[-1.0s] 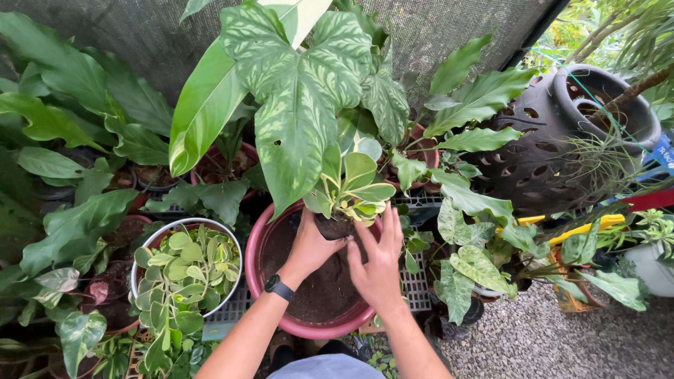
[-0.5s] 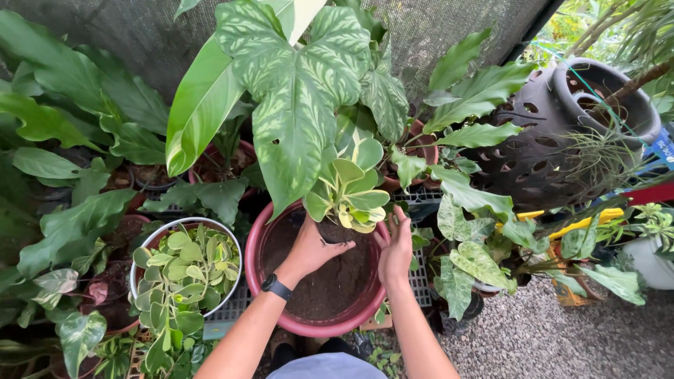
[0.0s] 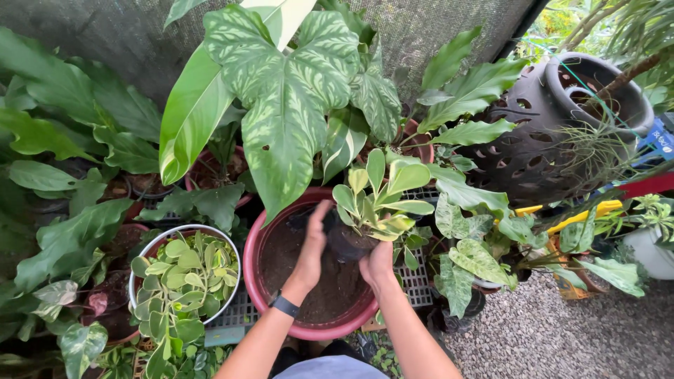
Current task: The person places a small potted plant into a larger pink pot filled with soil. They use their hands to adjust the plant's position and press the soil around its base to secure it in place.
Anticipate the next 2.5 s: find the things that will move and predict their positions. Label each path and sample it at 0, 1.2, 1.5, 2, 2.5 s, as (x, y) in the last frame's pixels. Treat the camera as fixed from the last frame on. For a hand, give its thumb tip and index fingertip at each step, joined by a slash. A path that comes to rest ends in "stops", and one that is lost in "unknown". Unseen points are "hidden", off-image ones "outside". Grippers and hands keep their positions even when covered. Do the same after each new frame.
small potted plant with round variegated leaves: (369, 214) (348, 231) (336, 235) stops
left hand: (329, 235)/(323, 202) (340, 273)/(328, 222) (346, 273)/(334, 230) (348, 271)/(338, 235) (345, 274)/(336, 236)
right hand: (386, 219)/(365, 209) (362, 236)/(360, 220) (363, 236)/(354, 223) (371, 234)/(354, 220) (365, 235)/(356, 223)

